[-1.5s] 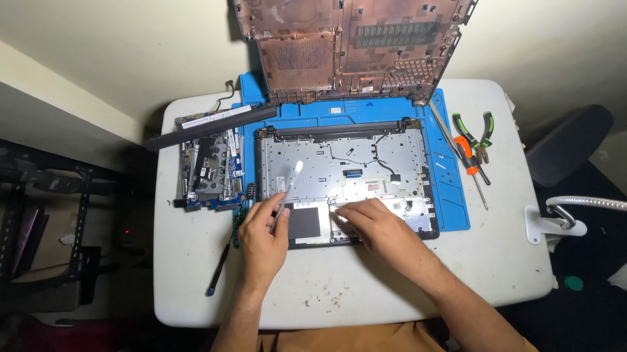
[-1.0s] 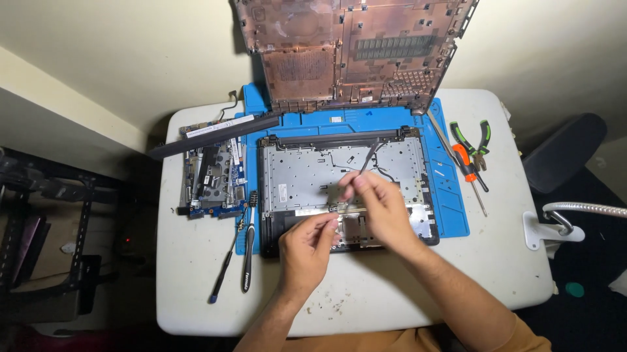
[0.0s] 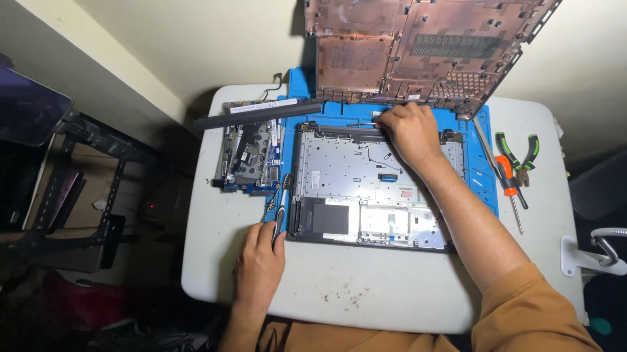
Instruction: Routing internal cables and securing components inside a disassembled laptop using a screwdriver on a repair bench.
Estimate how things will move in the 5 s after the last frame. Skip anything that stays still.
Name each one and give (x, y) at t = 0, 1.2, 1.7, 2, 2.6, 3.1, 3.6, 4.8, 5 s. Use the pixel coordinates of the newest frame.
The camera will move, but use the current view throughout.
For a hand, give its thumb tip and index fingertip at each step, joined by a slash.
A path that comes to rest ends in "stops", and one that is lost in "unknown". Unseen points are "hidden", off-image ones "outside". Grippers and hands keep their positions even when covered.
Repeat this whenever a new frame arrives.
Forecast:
metal spudger: (380, 125) (395, 115) stops
black and white toothbrush: (279, 220) (389, 141) (355, 131) (405, 135) (429, 142) (429, 176) (437, 224) (382, 215) (373, 219)
left hand: (283, 235)/(273, 225) (385, 143)/(399, 140) (352, 131)/(366, 130) (406, 139)/(418, 137) (422, 144)/(441, 142) (424, 177)/(436, 174) (432, 225)/(445, 222) (366, 220)/(388, 215) (357, 221)/(379, 220)
right hand: (377, 126)/(377, 117) (446, 189)/(464, 166) (442, 190)/(461, 166) (443, 191)/(461, 168) (463, 195)/(476, 169) (482, 196)/(479, 168) (487, 184)/(482, 161) (463, 195)/(472, 160) (464, 198)/(472, 163)

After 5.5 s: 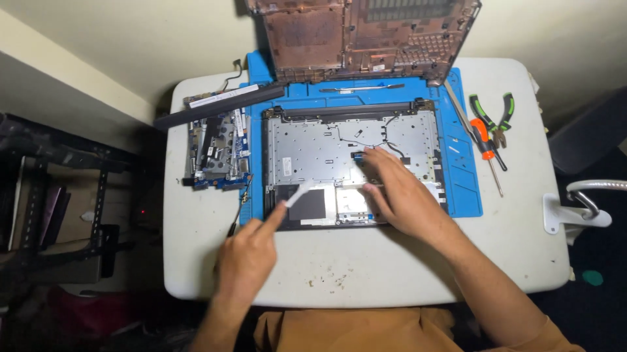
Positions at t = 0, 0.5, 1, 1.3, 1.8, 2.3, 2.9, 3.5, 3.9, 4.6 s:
black and white toothbrush: (282, 208) (290, 225) (268, 233) (261, 187) (257, 164) (257, 228) (263, 245) (263, 250) (266, 208) (271, 239)
left hand: (267, 227)/(283, 204) (277, 248)/(285, 220) (257, 269)/(263, 224) (258, 215)/(255, 184) (256, 193)/(252, 163) (252, 271)/(253, 224) (254, 285)/(258, 237) (256, 291)/(257, 243) (258, 248)/(261, 204) (259, 269)/(272, 233)
right hand: (364, 186)/(362, 156) (327, 205)/(319, 170) (325, 212)/(318, 172) (323, 210)/(321, 176) (323, 210)/(320, 176) (325, 210)/(317, 172) (327, 207)/(318, 172) (326, 208)/(317, 172) (327, 209)/(317, 173) (329, 207)/(322, 170)

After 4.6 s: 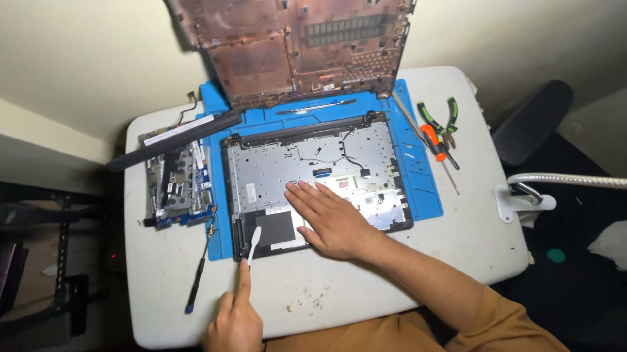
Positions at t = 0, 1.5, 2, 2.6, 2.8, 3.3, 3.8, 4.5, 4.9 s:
black and white toothbrush: (246, 269) (301, 268) stops
black precision screwdriver with blue cap: (201, 266) (202, 259) (207, 250) (248, 201) (255, 197) (248, 196) (280, 218) (278, 223) (199, 199)
left hand: (236, 302)/(245, 263) (203, 261)/(190, 257) (203, 257)/(205, 248) (224, 189)/(234, 192) (232, 188)/(238, 190) (223, 192)/(229, 194) (261, 222)/(256, 220) (263, 230)/(258, 227) (174, 208)/(177, 206)
right hand: (298, 229)/(286, 193) (325, 209)/(330, 216) (332, 191)/(332, 198) (427, 163)/(427, 156) (422, 163)/(424, 154) (426, 156)/(424, 153) (364, 198)/(360, 196) (356, 196)/(349, 197) (341, 187)/(335, 170)

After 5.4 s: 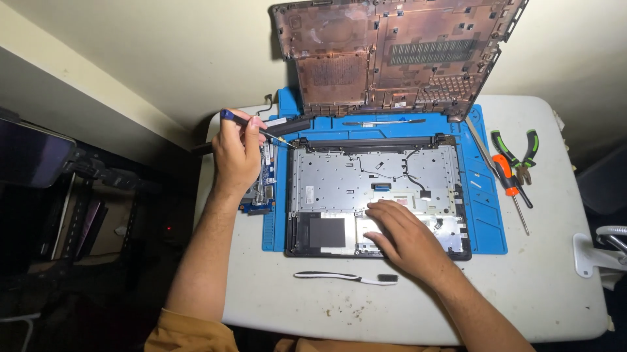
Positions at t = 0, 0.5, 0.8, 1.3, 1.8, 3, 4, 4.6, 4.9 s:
black precision screwdriver with blue cap: (260, 130) (263, 128) (262, 126) (269, 130) (317, 194) (324, 212) (260, 145) (263, 135) (265, 135)
left hand: (251, 118)/(249, 121) (257, 115)/(255, 117) (257, 115)/(255, 116) (266, 119)/(264, 122) (300, 185)/(302, 187) (310, 205)/(306, 207) (254, 137)/(258, 140) (260, 126)/(262, 129) (262, 127)/(264, 130)
right hand: (368, 234)/(368, 214) (368, 234)/(367, 212) (368, 233)/(367, 213) (368, 233)/(368, 212) (382, 217)/(391, 194) (382, 227)/(385, 217) (408, 218)/(414, 252) (401, 219)/(389, 220) (401, 219)/(389, 218)

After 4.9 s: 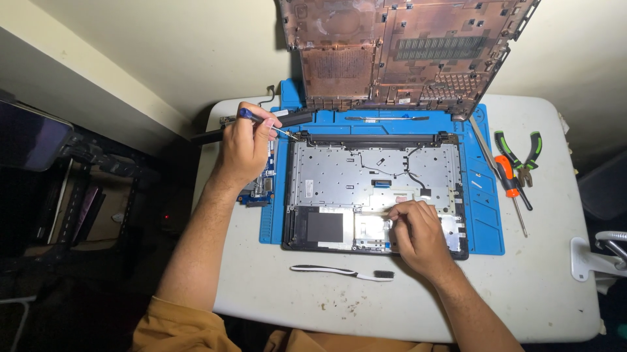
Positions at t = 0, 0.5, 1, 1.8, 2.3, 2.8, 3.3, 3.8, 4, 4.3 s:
black precision screwdriver with blue cap: (269, 126) (270, 125) (273, 124) (274, 123) (277, 137) (333, 207) (330, 214) (329, 214) (335, 216) (308, 196)
left hand: (267, 118)/(269, 121) (268, 116)/(270, 118) (271, 116)/(272, 118) (275, 113)/(275, 116) (275, 129)/(279, 133) (316, 202)/(315, 200) (308, 211)/(309, 209) (316, 210)/(311, 208) (326, 217)/(319, 213) (299, 197)/(293, 194)
right hand: (403, 217)/(391, 216) (403, 218)/(390, 217) (402, 219)/(391, 217) (402, 219)/(391, 218) (397, 213)/(387, 206) (395, 217)/(401, 212) (394, 218)/(396, 214) (395, 219)/(391, 219) (390, 220)/(389, 216) (379, 232)/(395, 196)

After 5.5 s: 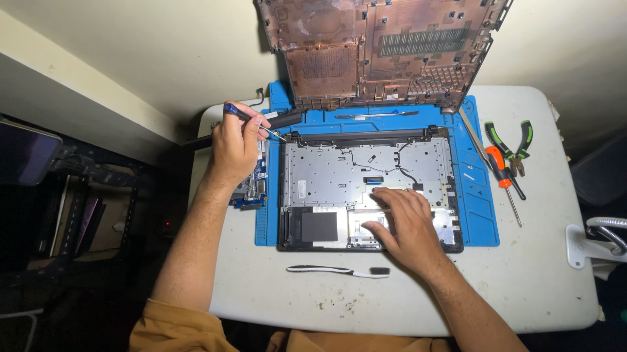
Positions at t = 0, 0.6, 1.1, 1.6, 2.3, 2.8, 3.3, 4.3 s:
black precision screwdriver with blue cap: (257, 124) (264, 119) (266, 118) (271, 117) stops
left hand: (256, 115)/(254, 117) (266, 114)/(265, 111) (263, 117)/(250, 106) (249, 98)/(271, 94) (257, 105)/(266, 123) (260, 94)/(270, 102) (257, 94)/(253, 112) (268, 108)/(254, 121)

